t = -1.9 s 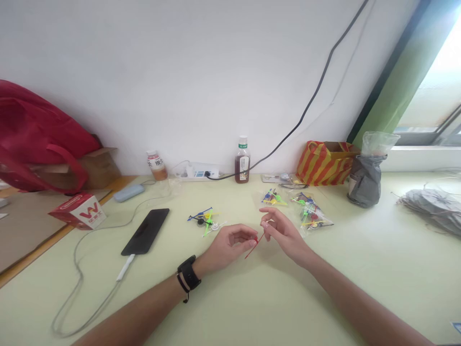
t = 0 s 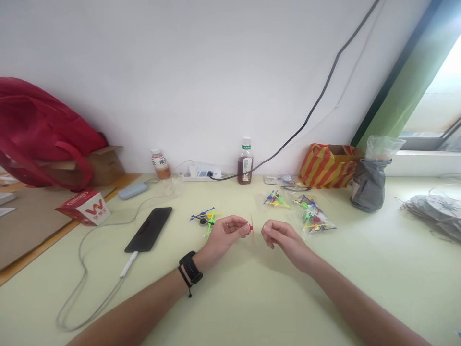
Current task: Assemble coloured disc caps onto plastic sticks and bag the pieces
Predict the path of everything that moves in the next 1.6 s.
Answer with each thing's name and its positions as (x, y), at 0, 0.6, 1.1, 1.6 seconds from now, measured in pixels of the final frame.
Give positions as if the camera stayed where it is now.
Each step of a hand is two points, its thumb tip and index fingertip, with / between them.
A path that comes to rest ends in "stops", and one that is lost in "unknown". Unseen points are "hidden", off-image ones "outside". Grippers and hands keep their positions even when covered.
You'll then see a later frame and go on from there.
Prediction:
red arrow stick with disc cap: (251, 228) (254, 232) stops
left hand: (251, 228)/(249, 225) (254, 232)/(251, 228) (256, 235)/(255, 231) (241, 224)/(242, 222)
right hand: (265, 226)/(271, 242) (262, 234)/(256, 219) (255, 241)/(254, 227) (256, 239)/(256, 236)

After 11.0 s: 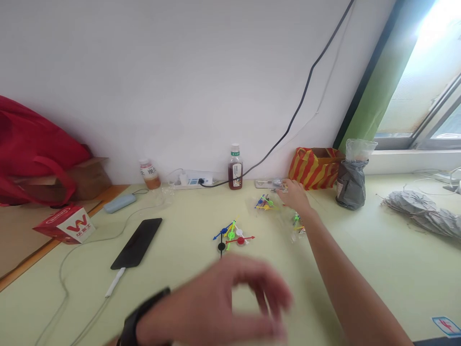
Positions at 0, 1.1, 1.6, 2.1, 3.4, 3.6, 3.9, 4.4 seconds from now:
small clear plastic bag: (278, 185) (231, 188) (227, 185) (228, 184) (223, 187) (225, 193) (220, 199) (224, 199)
right hand: (279, 193)/(282, 188) (239, 193)/(236, 196) (235, 193)/(233, 200) (237, 196)/(235, 205) (234, 199)/(231, 202) (240, 185)/(247, 193) (236, 199)/(231, 193) (230, 208)/(230, 211)

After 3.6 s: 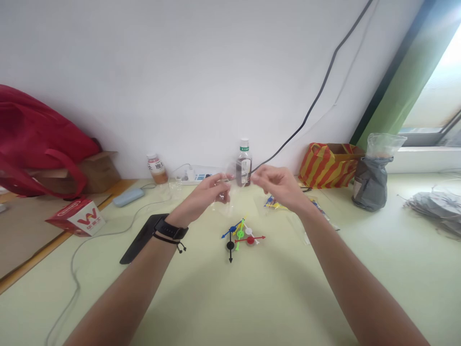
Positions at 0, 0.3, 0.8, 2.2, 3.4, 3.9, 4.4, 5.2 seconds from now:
blue arrow stick with disc cap: (233, 229) (233, 229) (233, 229) (233, 229) (233, 229) (233, 229) (233, 229) (232, 218)
small clear plastic bag: (235, 188) (229, 194) (232, 195) (237, 198) (240, 221) (233, 209) (228, 212) (211, 189)
left hand: (233, 184)/(237, 180) (228, 174)/(237, 179) (222, 178)/(221, 193) (241, 196)/(246, 196) (234, 238)/(252, 209) (224, 213)/(236, 199) (228, 227)/(245, 206) (205, 188)/(223, 186)
right hand: (251, 180)/(258, 189) (246, 195)/(240, 188) (239, 205)/(238, 208) (250, 208)/(241, 202) (278, 265)/(232, 229) (261, 225)/(237, 207) (235, 206)/(227, 213) (242, 222)/(239, 225)

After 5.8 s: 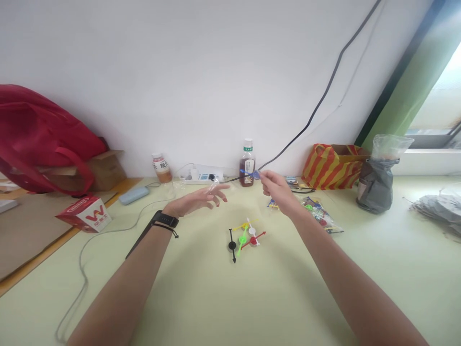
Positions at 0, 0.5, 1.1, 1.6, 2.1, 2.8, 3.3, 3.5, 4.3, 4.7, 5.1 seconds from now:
blue arrow stick with disc cap: (256, 175) (242, 204) (236, 202) (238, 204) (248, 193) (243, 205) (244, 201) (242, 202) (223, 197) (230, 207) (235, 209)
yellow arrow stick with disc cap: (245, 225) (245, 225) (245, 225) (245, 225) (245, 225) (245, 225) (245, 225) (245, 225) (246, 218) (254, 192) (256, 182)
small clear plastic bag: (216, 190) (232, 206) (232, 212) (240, 214) (243, 209) (243, 203) (243, 199) (242, 199) (224, 192) (233, 205) (240, 207)
left hand: (215, 197)/(229, 188) (231, 211)/(244, 196) (235, 199)/(247, 196) (243, 200)/(251, 202) (236, 207)/(242, 211) (240, 207)/(244, 203) (242, 205)/(246, 191) (245, 211)/(248, 201) (235, 205)/(234, 196) (240, 215)/(238, 204) (247, 218)/(247, 204)
right hand: (257, 175)/(258, 183) (252, 196)/(248, 195) (245, 195)/(247, 195) (247, 197)/(249, 196) (257, 185)/(260, 187) (254, 184)/(254, 194) (254, 185)/(252, 189) (253, 180)/(250, 170) (255, 214)/(252, 218) (260, 185)/(258, 186) (260, 176)/(256, 178)

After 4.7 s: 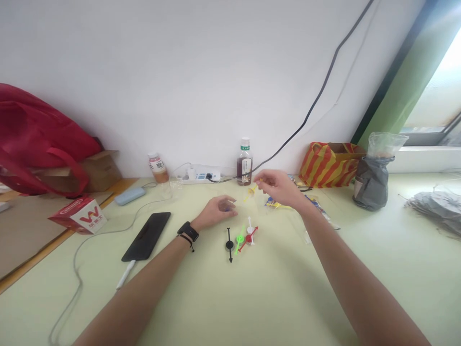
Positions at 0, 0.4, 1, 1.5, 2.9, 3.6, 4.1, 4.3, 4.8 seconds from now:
blue arrow stick with disc cap: (228, 207) (233, 208) (232, 209) (233, 209) (234, 208) (240, 210) (239, 211) hidden hidden
yellow arrow stick with disc cap: (251, 191) (251, 182) (247, 199) (245, 209) (237, 209) (242, 214) stops
white arrow stick with disc cap: (250, 229) (250, 229) (250, 229) (250, 229) (251, 231) (252, 187) (246, 184) (245, 201) (240, 208)
small clear plastic bag: (231, 205) (237, 207) (238, 208) (238, 208) (236, 206) (242, 209) stops
left hand: (238, 214)/(236, 204) (245, 218)/(244, 204) (244, 221)/(246, 205) (243, 220)/(245, 206) (241, 215)/(239, 206) (246, 219)/(244, 209) (246, 219)/(245, 209) (246, 218)/(245, 210) (245, 218)/(242, 215)
right hand: (257, 185)/(255, 186) (257, 175)/(253, 177) (259, 195)/(253, 202) (253, 199)/(251, 199) (256, 240)/(256, 232) (259, 187)/(254, 188) (254, 188)/(250, 191) (250, 192)/(247, 193) (249, 197)/(246, 197)

